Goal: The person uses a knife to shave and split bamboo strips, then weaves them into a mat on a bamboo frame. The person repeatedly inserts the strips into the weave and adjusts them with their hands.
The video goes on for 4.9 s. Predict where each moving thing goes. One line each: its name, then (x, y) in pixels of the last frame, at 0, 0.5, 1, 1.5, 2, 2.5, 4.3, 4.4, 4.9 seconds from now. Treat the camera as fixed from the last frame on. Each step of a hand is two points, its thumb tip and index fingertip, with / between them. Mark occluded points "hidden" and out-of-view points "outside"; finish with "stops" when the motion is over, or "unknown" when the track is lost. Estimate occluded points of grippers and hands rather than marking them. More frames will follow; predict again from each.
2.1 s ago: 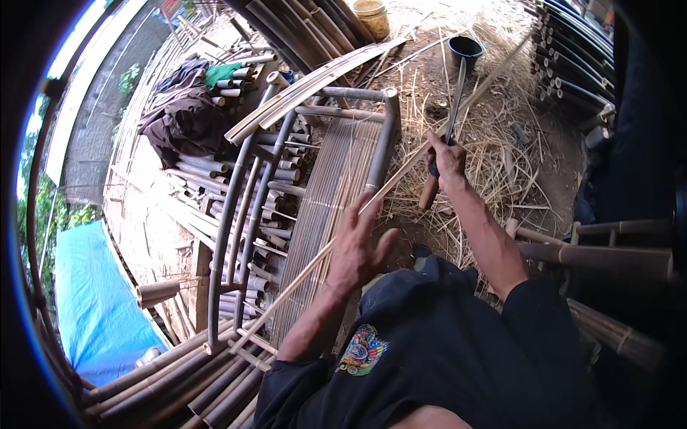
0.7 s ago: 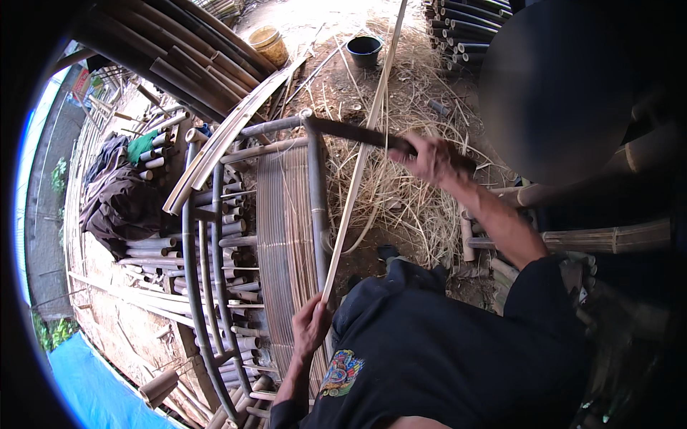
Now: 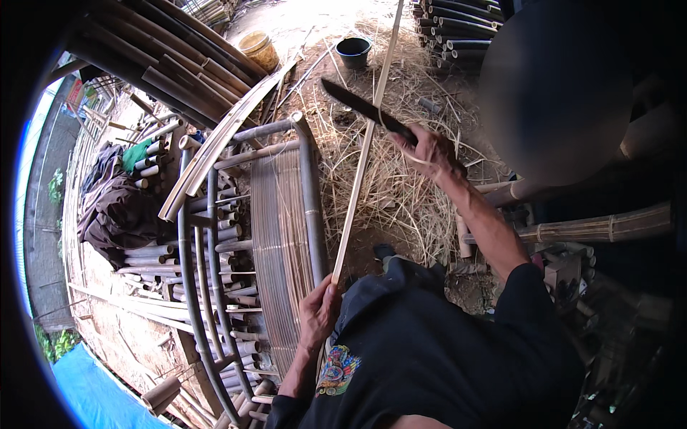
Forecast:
machete-style knife: (386, 120) (414, 99) (349, 139) (371, 128) (379, 117) (364, 141) (339, 152) (371, 48) (406, 25)
long thin bamboo strip: (356, 184) (363, 193) (337, 185) (347, 182) (348, 188) (332, 172) (336, 141) (353, 142) (362, 182)
left hand: (334, 286)/(339, 275) (322, 316)/(319, 307) (333, 248)/(339, 240) (338, 269)/(342, 261) (314, 316)/(320, 318) (326, 246)/(332, 234) (333, 202)/(332, 185) (340, 227)/(338, 210) (320, 320)/(327, 314)
right hand: (392, 139)/(410, 141) (408, 113)/(402, 126) (361, 159)/(381, 152) (378, 144)/(397, 145) (398, 132)/(410, 125) (381, 160)/(397, 163) (367, 136)/(383, 129) (389, 73)/(406, 82) (427, 46)/(436, 53)

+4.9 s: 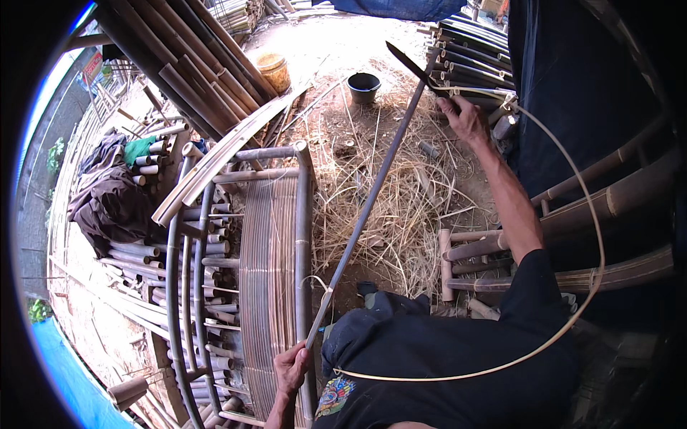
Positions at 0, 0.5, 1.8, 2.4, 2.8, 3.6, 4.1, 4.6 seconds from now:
machete-style knife: (424, 77) (417, 115) (430, 118) (447, 130) (383, 173) (403, 138) (481, 100) (344, 224)
long thin bamboo strip: (360, 223) (339, 210) (364, 238) (365, 227) (353, 212) (366, 221) (352, 245) (347, 204)
left hand: (304, 348)/(310, 344) (321, 301)/(328, 299) (306, 358)/(309, 361) (294, 352)/(296, 355) (327, 274)/(334, 260) (324, 318)/(337, 310) (276, 381)/(292, 379) (337, 253)/(341, 243)
right hand: (440, 102)/(447, 107) (431, 136)/(440, 148) (440, 135)/(450, 144) (454, 131)/(466, 141) (396, 191)/(405, 200) (412, 158)/(424, 164) (483, 110)/(480, 130) (358, 228)/(373, 221)

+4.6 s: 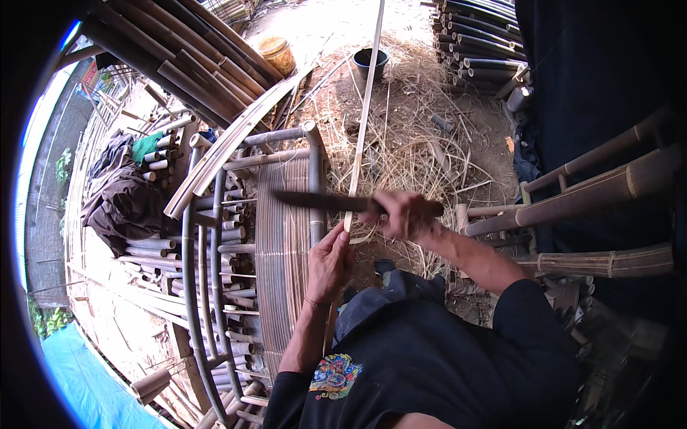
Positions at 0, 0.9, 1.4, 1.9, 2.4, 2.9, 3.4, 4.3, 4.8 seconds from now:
machete-style knife: (352, 204) (440, 68) (464, 88) (357, 172) (250, 119) (226, 182) (231, 187) (266, 184) (270, 184)
long thin bamboo strip: (354, 182) (383, 215) (370, 227) (258, 259) (243, 275) (231, 295) (234, 250) (253, 242) (251, 241)
left hand: (346, 235)/(351, 224) (329, 353)/(334, 345) (320, 347)/(321, 343) (259, 250)/(261, 252) (241, 273)/(247, 278) (240, 305)/(247, 313) (238, 258)/(246, 266) (246, 250)/(252, 262) (251, 248)/(244, 252)
right hand: (367, 208)/(383, 199) (451, 83)/(458, 92) (466, 74)/(461, 94) (353, 169)/(361, 179) (243, 118)/(242, 122) (217, 179)/(221, 181) (225, 193)/(231, 198) (278, 189)/(269, 182) (281, 188)/(273, 180)

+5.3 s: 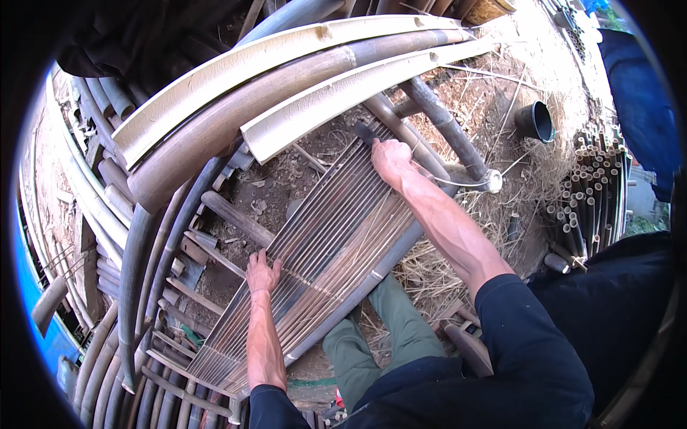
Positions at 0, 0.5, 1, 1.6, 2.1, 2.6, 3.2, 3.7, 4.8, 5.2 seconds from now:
machete-style knife: (372, 140) (382, 152) (501, 249) (514, 212) (512, 179) (528, 193) (573, 189) (586, 192) (596, 180) (559, 206)
long thin bamboo strip: (275, 238) (279, 243) (376, 249) (372, 237) (370, 234) (398, 283) (312, 350) (294, 367) (287, 367) (271, 360)
left hand: (279, 261)/(263, 249) (264, 268)/(259, 275) (333, 282)/(321, 287) (343, 294)/(307, 310) (346, 309)/(314, 336) (365, 333)/(337, 346) (323, 350)/(305, 355) (299, 367)/(285, 371) (287, 385)/(275, 386) (268, 361)/(259, 362)
right hand: (375, 148)/(381, 150) (396, 170)/(386, 154) (489, 272)/(502, 250) (506, 232)/(505, 236) (513, 214)/(511, 208) (518, 195)/(510, 198) (569, 183)/(555, 175) (577, 194)/(560, 181) (595, 176)/(569, 163) (577, 198)/(553, 197)

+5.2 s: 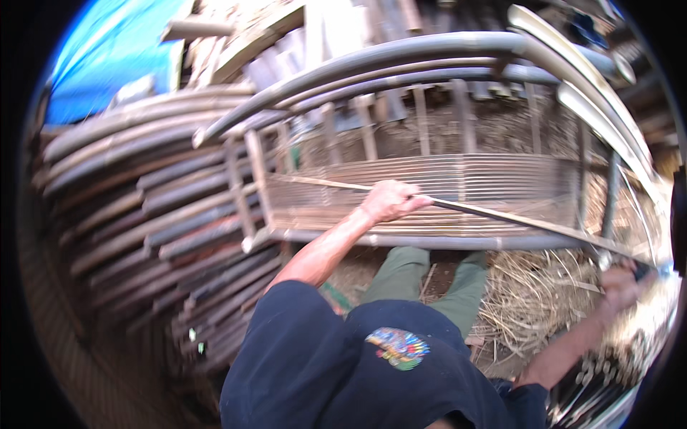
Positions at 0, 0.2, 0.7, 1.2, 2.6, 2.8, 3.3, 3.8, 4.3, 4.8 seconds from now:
machete-style knife: (642, 269) (603, 239) (542, 168) (545, 175) (317, 173) (309, 173) (304, 179) (279, 192) (361, 186) (363, 189)
long thin bamboo strip: (435, 202) (449, 164) (459, 149) (449, 151) (335, 167) (335, 167) (335, 167) (335, 167) (364, 167) (453, 144)
left hand: (425, 203)/(408, 201) (435, 169)/(418, 174) (434, 149)/(419, 155) (431, 164)/(423, 141) (332, 222)/(324, 218) (312, 218)/(305, 214) (305, 213)/(299, 206) (312, 231)/(311, 225) (319, 170)/(328, 159) (312, 129)/(315, 125)
right hand: (652, 271)/(642, 261) (595, 234)/(614, 237) (527, 191)/(541, 180) (532, 197)/(544, 184) (326, 187)/(323, 174) (313, 183)/(312, 173) (309, 189)/(310, 182) (284, 204)/(282, 194) (360, 209)/(363, 191) (365, 211)/(364, 193)

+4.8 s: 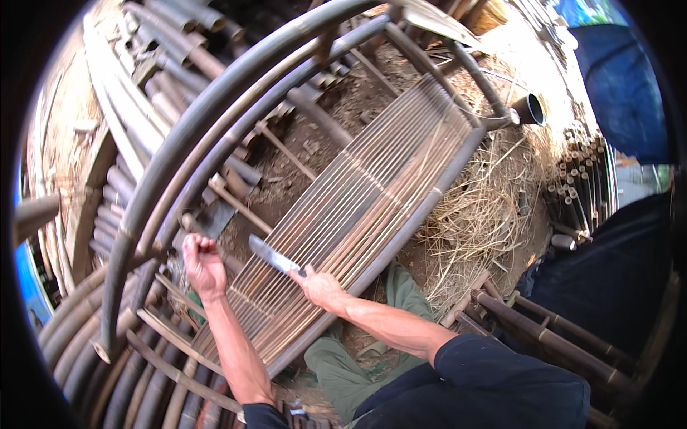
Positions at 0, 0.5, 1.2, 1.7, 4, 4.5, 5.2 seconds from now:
machete-style knife: (288, 266) (481, 264) (492, 309) (555, 153) (610, 397) (612, 390) (620, 382)
wide split bamboo piece: (445, 27) (445, 27) (483, 53) (585, 148) (586, 308) (589, 306) (605, 298)
left hand: (190, 242)/(190, 236) (364, 121)/(361, 129) (471, 51)/(459, 48) (645, 224)/(641, 201) (606, 395)/(610, 398) (607, 390)/(611, 393) (618, 391)/(627, 386)
right hand: (310, 284)/(292, 269) (485, 288)/(490, 278) (491, 318)/(493, 317) (552, 184)/(552, 182) (581, 422)/(583, 413) (586, 415)/(584, 407) (595, 404)/(592, 398)

